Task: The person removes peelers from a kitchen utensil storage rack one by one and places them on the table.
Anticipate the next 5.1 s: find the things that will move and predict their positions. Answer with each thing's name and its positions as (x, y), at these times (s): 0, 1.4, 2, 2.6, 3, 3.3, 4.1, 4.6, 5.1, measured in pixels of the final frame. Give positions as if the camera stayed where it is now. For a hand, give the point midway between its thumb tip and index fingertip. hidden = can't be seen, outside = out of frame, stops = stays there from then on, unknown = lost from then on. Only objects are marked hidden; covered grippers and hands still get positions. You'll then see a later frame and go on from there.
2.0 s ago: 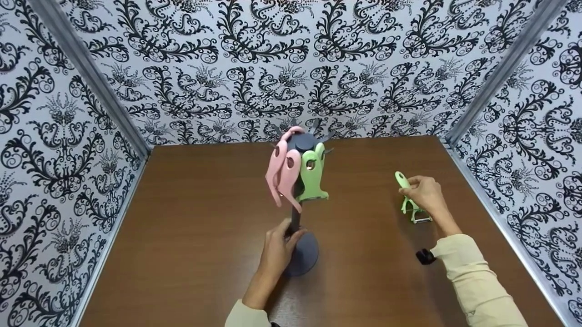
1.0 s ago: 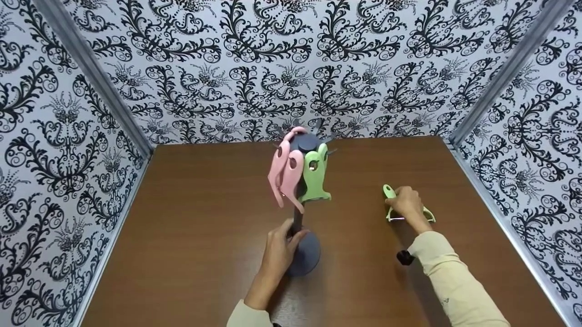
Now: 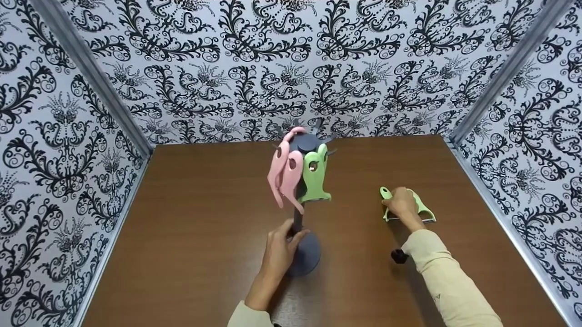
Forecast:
green peeler: (387, 200) (393, 204) (400, 207) (402, 211) (408, 225) stops
right hand: (391, 204) (389, 205) (390, 207) (387, 205) (390, 190) (388, 179) (386, 165) (382, 165) (377, 166)

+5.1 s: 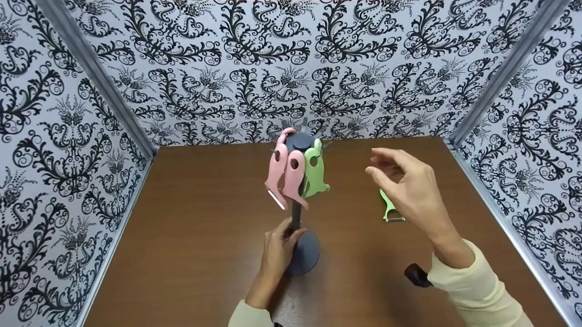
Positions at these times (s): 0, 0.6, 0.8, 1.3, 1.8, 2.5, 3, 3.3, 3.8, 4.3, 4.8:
right hand: (373, 164) (359, 161) (355, 159) (334, 157) (321, 157) (315, 159) (310, 164) (313, 161) (313, 160) (318, 154) (322, 152)

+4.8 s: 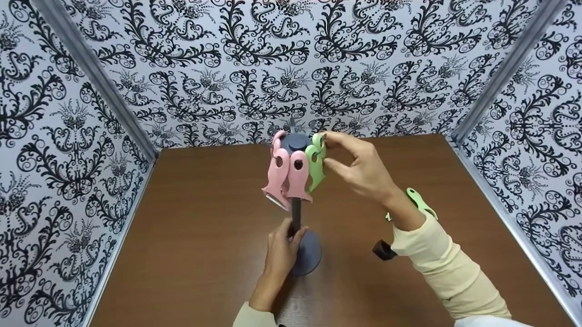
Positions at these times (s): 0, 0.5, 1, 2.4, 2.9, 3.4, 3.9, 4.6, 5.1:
green peeler: (319, 143) (319, 142) (323, 147) (358, 145) (382, 148) (396, 152) (405, 156) (406, 161) (399, 168)
right hand: (322, 152) (319, 153) (325, 148) (356, 144) (379, 146) (393, 151) (399, 156) (400, 162) (394, 166)

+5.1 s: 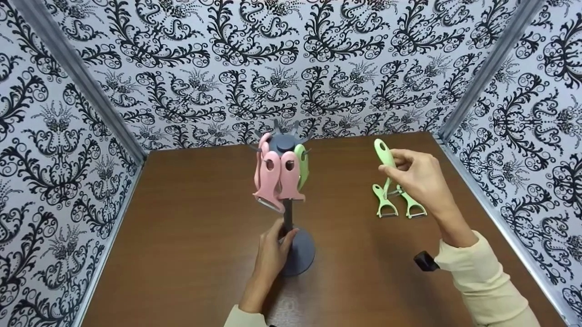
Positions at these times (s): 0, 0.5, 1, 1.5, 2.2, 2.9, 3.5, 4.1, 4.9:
green peeler: (388, 164) (380, 170) (375, 173) (369, 176) (359, 183) (355, 191) (352, 194) stops
right hand: (384, 163) (378, 169) (373, 174) (368, 177) (358, 188) (356, 197) (356, 199) (352, 201) (351, 205)

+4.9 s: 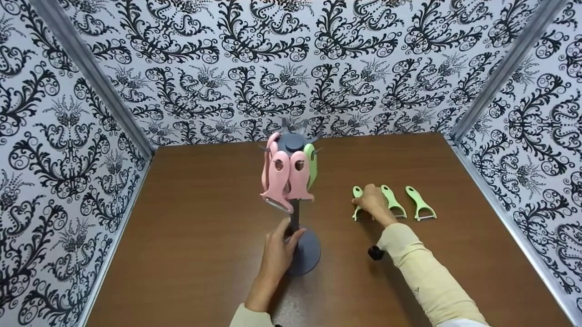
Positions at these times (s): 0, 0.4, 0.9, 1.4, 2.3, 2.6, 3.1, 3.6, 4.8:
green peeler: (358, 199) (358, 200) (359, 201) (364, 210) stops
right hand: (358, 205) (358, 205) (359, 204) (366, 182) (367, 163) (365, 160) (357, 157) (341, 156) (316, 161)

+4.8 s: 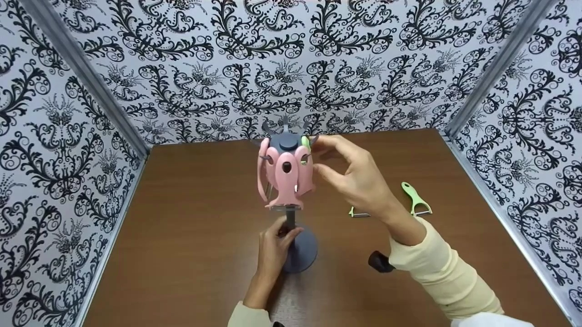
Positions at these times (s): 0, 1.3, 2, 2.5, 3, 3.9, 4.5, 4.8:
green peeler: (306, 144) (306, 142) (311, 139) (315, 142) (321, 146) (339, 142) (367, 139) (379, 140)
right hand: (312, 158) (309, 157) (309, 153) (314, 149) (321, 142) (337, 137) (362, 136) (372, 140)

